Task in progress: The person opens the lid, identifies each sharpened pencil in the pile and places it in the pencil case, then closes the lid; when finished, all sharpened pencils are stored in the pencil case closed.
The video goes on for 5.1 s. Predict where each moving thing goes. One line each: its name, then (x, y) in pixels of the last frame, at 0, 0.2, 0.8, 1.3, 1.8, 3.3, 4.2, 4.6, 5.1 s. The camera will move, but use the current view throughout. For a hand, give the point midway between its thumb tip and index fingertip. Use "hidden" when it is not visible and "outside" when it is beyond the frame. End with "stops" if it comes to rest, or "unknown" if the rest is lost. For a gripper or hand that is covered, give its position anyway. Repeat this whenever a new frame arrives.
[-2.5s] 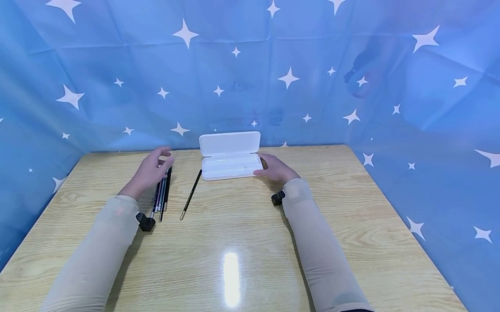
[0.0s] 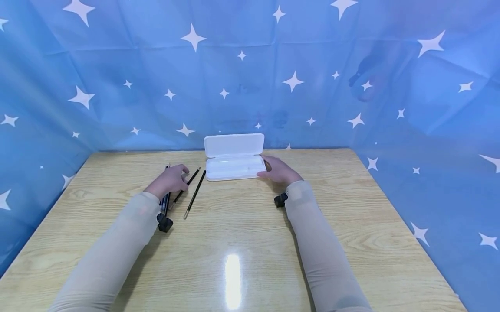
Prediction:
black sharpened pencil: (187, 185) (185, 186) (183, 187) (184, 181) (184, 177) (193, 152) (201, 149) stops
left hand: (193, 180) (194, 181) (193, 181) (195, 174) (194, 169) (198, 147) (208, 145) stops

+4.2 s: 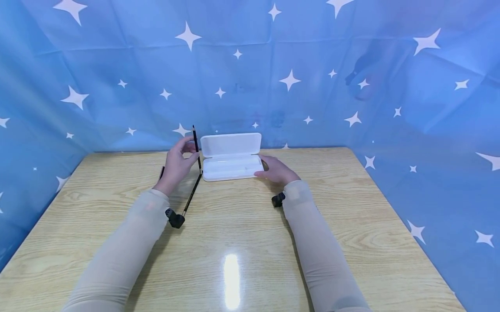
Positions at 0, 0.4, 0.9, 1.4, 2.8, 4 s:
black sharpened pencil: (197, 149) (198, 146) (199, 146) (201, 147) (214, 147) (232, 162)
left hand: (204, 145) (205, 143) (206, 143) (207, 145) (221, 146) (228, 155)

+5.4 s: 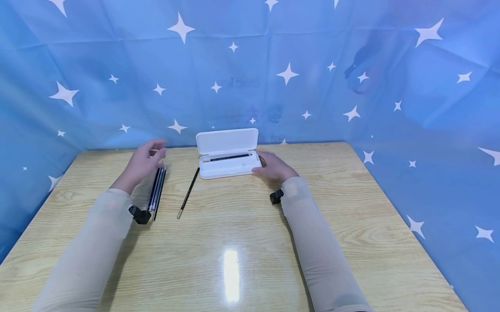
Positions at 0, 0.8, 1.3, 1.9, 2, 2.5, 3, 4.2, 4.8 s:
thin dark pencil with a light end: (159, 194) (159, 194) (159, 194) (165, 195) (165, 196) (172, 198) stops
teal green pencil: (159, 189) (159, 189) (159, 189) (159, 189) (159, 189) (159, 189) (159, 189) (167, 188) (174, 192)
left hand: (172, 146) (168, 154) (172, 158) (184, 162) (185, 163) (187, 170) (175, 163) (176, 164) (183, 174)

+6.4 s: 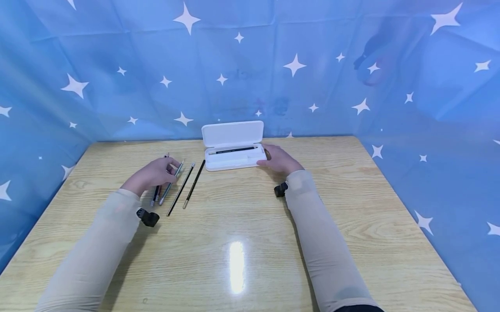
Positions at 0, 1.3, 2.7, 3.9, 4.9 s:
teal green pencil: (172, 182) (172, 170) (183, 145) (206, 140) (221, 140)
left hand: (184, 173) (182, 161) (188, 138) (211, 134) (229, 140)

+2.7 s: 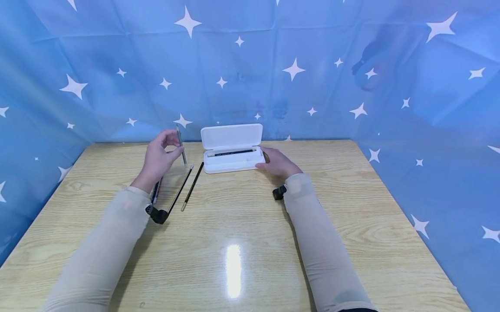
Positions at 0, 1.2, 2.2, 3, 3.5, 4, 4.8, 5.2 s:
teal green pencil: (182, 147) (205, 142) (220, 142) (231, 152) (228, 155) stops
red pencil: (157, 189) (157, 189) (157, 189) (157, 189) (157, 189) (157, 189) (160, 179) (161, 180)
left hand: (187, 140) (210, 136) (228, 143) (237, 148) (223, 147) (178, 143) (173, 153) (176, 154)

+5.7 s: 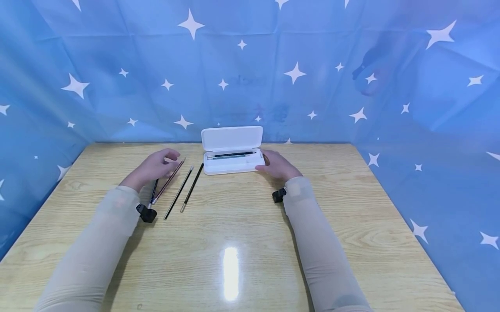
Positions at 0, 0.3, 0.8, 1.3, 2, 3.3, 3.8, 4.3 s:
red pencil: (170, 180) (171, 182) (171, 184) (172, 178) (174, 167) (185, 141) (199, 135) (208, 134)
left hand: (185, 160) (185, 172) (182, 171) (183, 170) (181, 158) (191, 137) (205, 133) (215, 132)

